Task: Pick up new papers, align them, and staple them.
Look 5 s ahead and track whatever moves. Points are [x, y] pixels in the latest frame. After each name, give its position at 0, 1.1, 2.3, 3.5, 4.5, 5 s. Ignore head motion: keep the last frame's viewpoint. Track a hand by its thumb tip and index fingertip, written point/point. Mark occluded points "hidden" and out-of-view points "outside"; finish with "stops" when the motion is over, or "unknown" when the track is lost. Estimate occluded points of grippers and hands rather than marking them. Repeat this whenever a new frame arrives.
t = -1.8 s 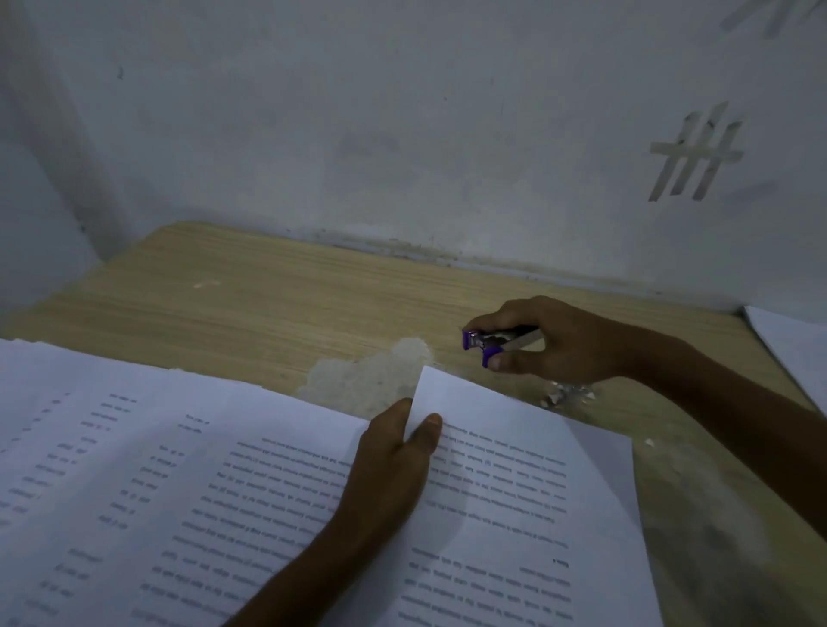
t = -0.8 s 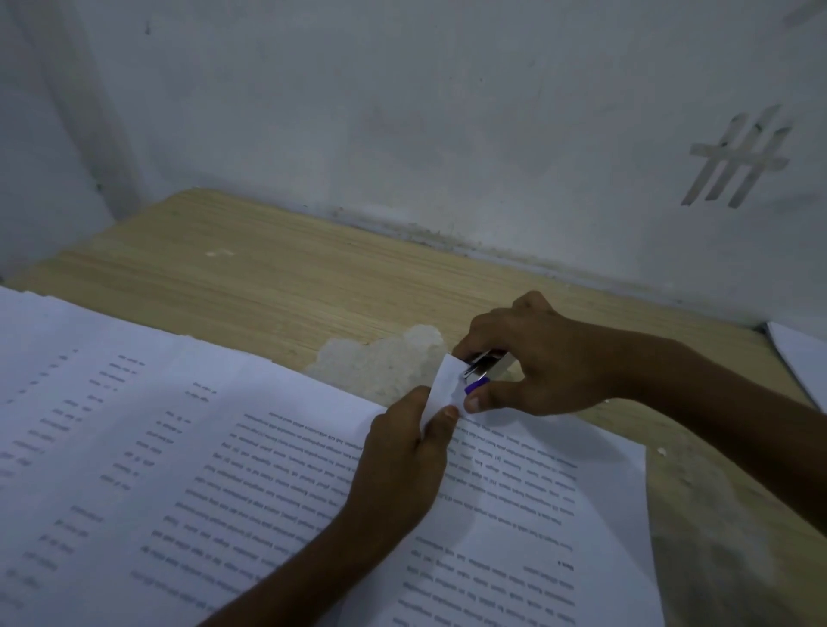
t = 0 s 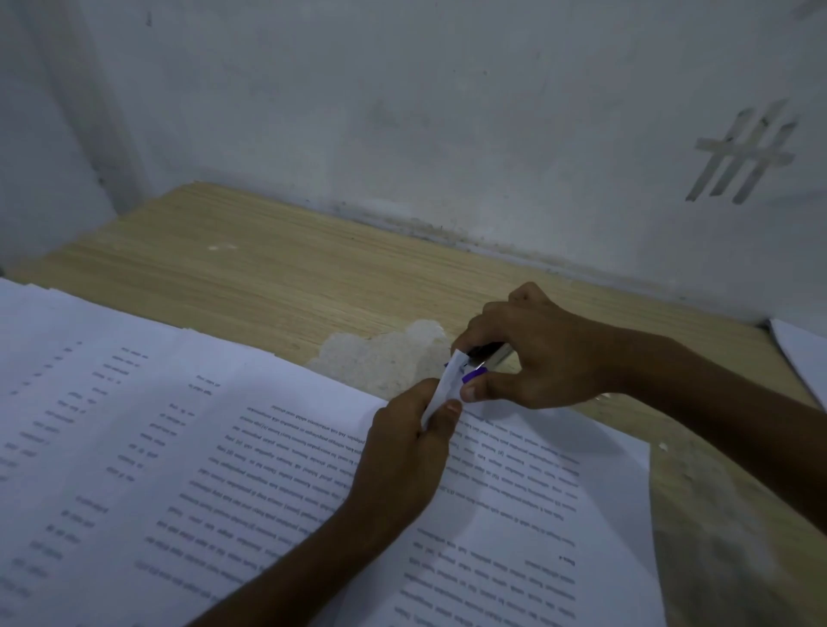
purple and silver stapler: [486, 359] [485, 362] [492, 351] [502, 348] [524, 336] [651, 402]
set of printed white papers: [513, 527] [513, 530] [512, 534] [515, 541] [522, 548] [530, 556]
left hand: [459, 393]/[469, 393] [456, 395]/[471, 390] [448, 382]/[464, 413] [452, 386]/[459, 419] [456, 385]/[474, 391] [459, 391]/[476, 377]
right hand: [453, 389]/[451, 381] [447, 384]/[438, 381] [455, 380]/[452, 361] [447, 358]/[466, 378] [486, 332]/[493, 343] [607, 412]/[603, 370]

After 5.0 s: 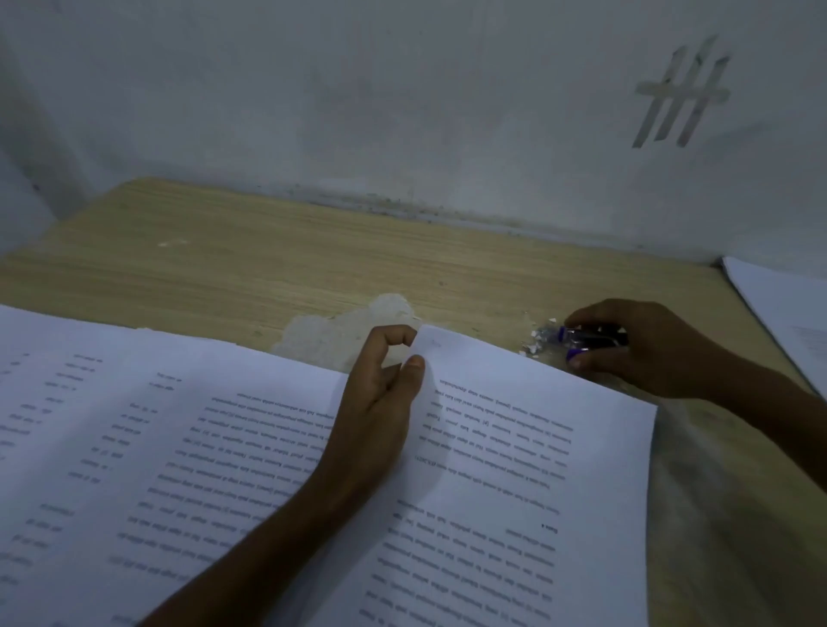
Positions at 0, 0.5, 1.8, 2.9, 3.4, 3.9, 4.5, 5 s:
purple and silver stapler: [596, 341] [611, 363] stops
set of printed white papers: [494, 499] [492, 500] [505, 506] [499, 509] [504, 513] [500, 516] stops
left hand: [417, 355]/[431, 339] [416, 358]/[429, 352] [444, 377]/[446, 371] [438, 364]/[460, 355] [447, 372]/[467, 347] [448, 360]/[475, 350] [444, 372]/[458, 372] [431, 369]/[441, 352]
right hand: [568, 360]/[562, 321] [593, 337]/[574, 308] [491, 372]/[482, 351] [451, 356]/[451, 351] [447, 363]/[452, 360] [444, 346]/[453, 362] [448, 343]/[456, 365] [492, 339]/[494, 345]

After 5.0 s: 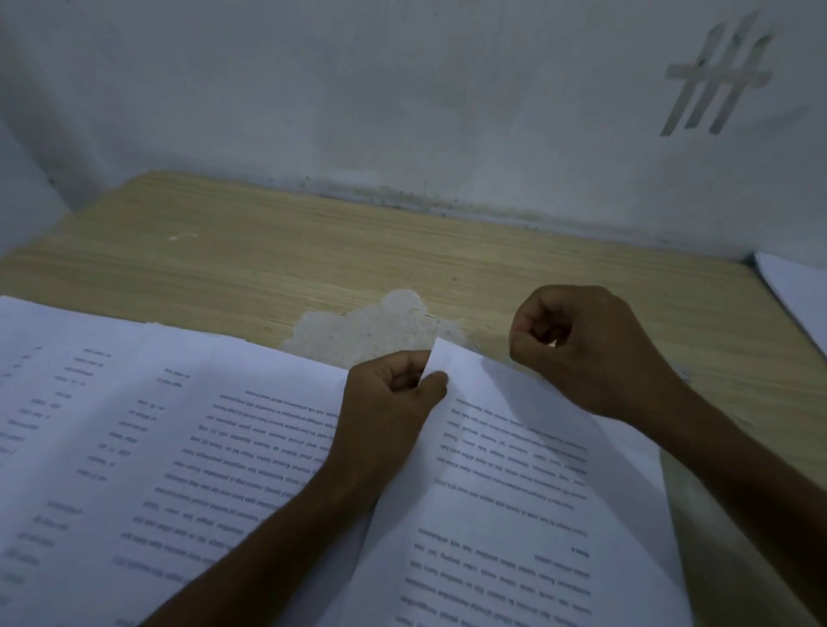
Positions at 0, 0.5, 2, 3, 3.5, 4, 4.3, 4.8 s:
purple and silver stapler: [641, 366] [641, 366] [650, 362] [492, 353] [476, 356] [477, 353] [478, 352] [490, 349]
right hand: [510, 339]/[513, 345] [569, 320]/[572, 319] [606, 383]/[600, 346] [460, 378]/[439, 347] [451, 389]/[470, 384] [448, 382]/[470, 370] [452, 380]/[472, 367] [465, 371]/[449, 342]

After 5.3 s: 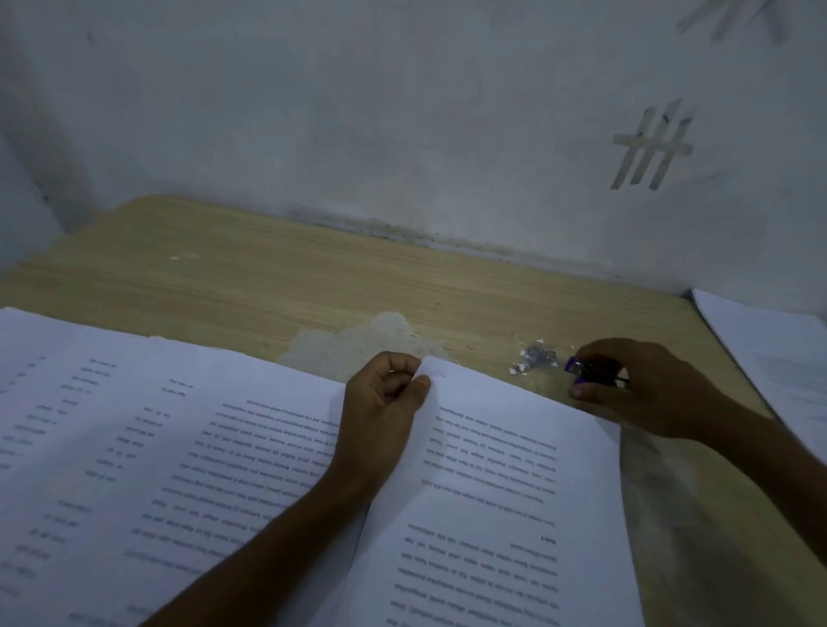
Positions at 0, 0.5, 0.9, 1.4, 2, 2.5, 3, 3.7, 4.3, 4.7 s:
purple and silver stapler: [598, 372] [615, 392] [621, 398] [628, 405] stops
set of printed white papers: [491, 522] [498, 522] [494, 528] [508, 523] [513, 506] [510, 478] [514, 466] [750, 416] outside outside
left hand: [425, 376]/[429, 370] [419, 375]/[421, 363] [422, 373]/[424, 370] [436, 401]/[449, 391] [443, 396]/[442, 379] [444, 388]/[452, 369] [421, 373]/[426, 352] [642, 337]/[643, 322] [775, 352]/[771, 347] [738, 346]/[747, 340]
right hand: [568, 390]/[571, 370] [595, 407]/[588, 367] [505, 378]/[503, 334] [509, 392]/[499, 381] [506, 387]/[498, 375] [519, 325]/[545, 262] [572, 442]/[568, 420] [783, 367]/[798, 345] outside outside

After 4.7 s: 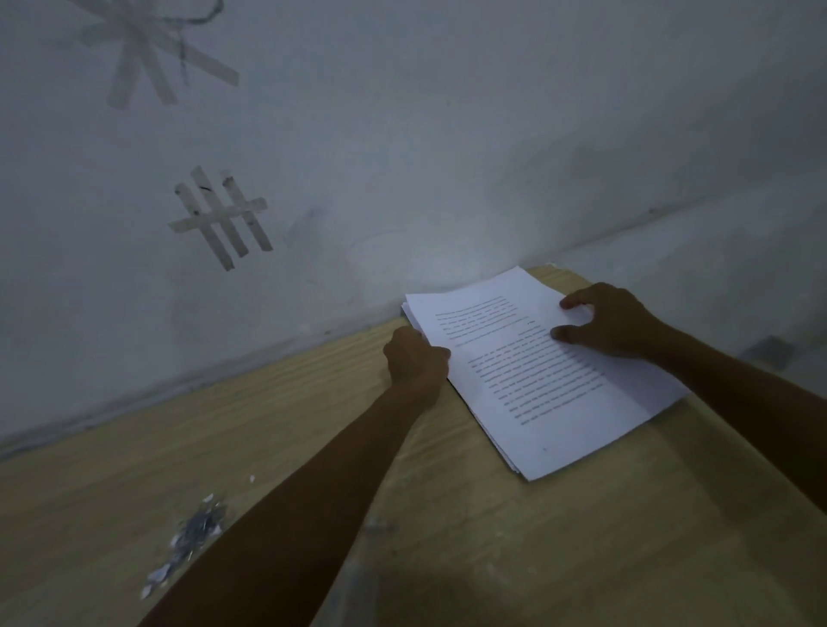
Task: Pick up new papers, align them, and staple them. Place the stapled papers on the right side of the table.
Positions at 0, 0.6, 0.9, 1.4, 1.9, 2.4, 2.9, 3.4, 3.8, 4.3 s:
set of printed white papers: [532, 363] [511, 364] [413, 463] stops
left hand: [443, 352]/[439, 347] [449, 351]/[434, 332] [377, 351]/[359, 322] outside outside outside outside outside unknown
right hand: [551, 334]/[563, 304] [544, 326]/[560, 305] [497, 325]/[515, 290] [90, 550]/[137, 457] outside outside outside outside unknown

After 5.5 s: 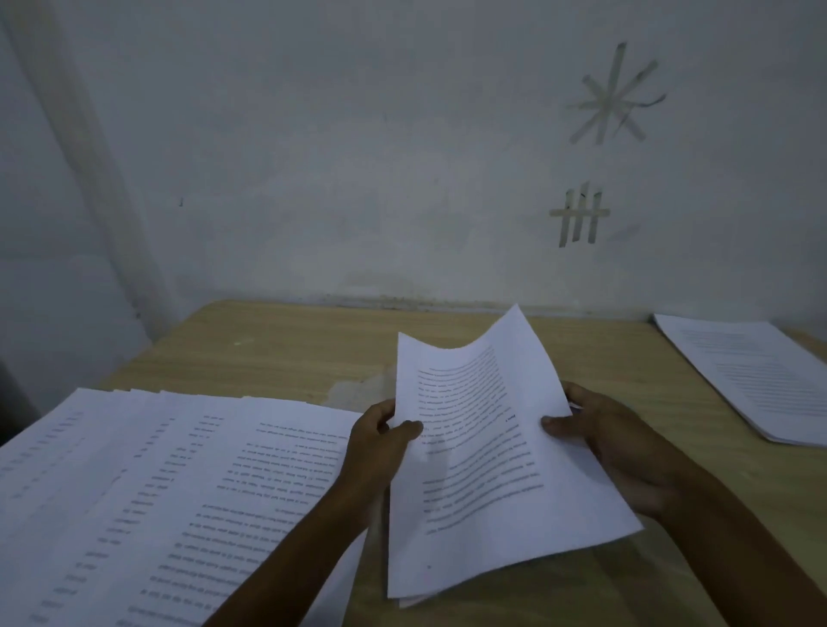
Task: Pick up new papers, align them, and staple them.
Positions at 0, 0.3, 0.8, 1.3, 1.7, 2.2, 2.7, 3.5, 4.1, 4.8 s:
purple and silver stapler: [596, 407] [596, 407] [596, 407] [596, 407] [596, 407] [596, 407] [596, 407] [589, 401] [583, 358] [464, 355]
set of printed white papers: [488, 455] [504, 413] [493, 465] [530, 315] [547, 351] [519, 384] [497, 481] [497, 492] [496, 483] [496, 468]
left hand: [418, 420]/[410, 398] [431, 406]/[450, 413] [435, 440]/[429, 408] [463, 320]/[459, 301] [471, 354]/[474, 344] [462, 384]/[468, 368] [444, 400]/[447, 399] [442, 409]/[450, 401] [448, 389]/[453, 389] [441, 388]/[454, 397]
right hand: [534, 425]/[519, 389] [576, 413]/[531, 372] [549, 451]/[554, 422] [611, 350]/[625, 322] [610, 391]/[617, 365] [590, 408]/[595, 380] [569, 519]/[544, 473] [582, 410]/[577, 378] [572, 371]/[559, 354] [448, 374]/[431, 359]

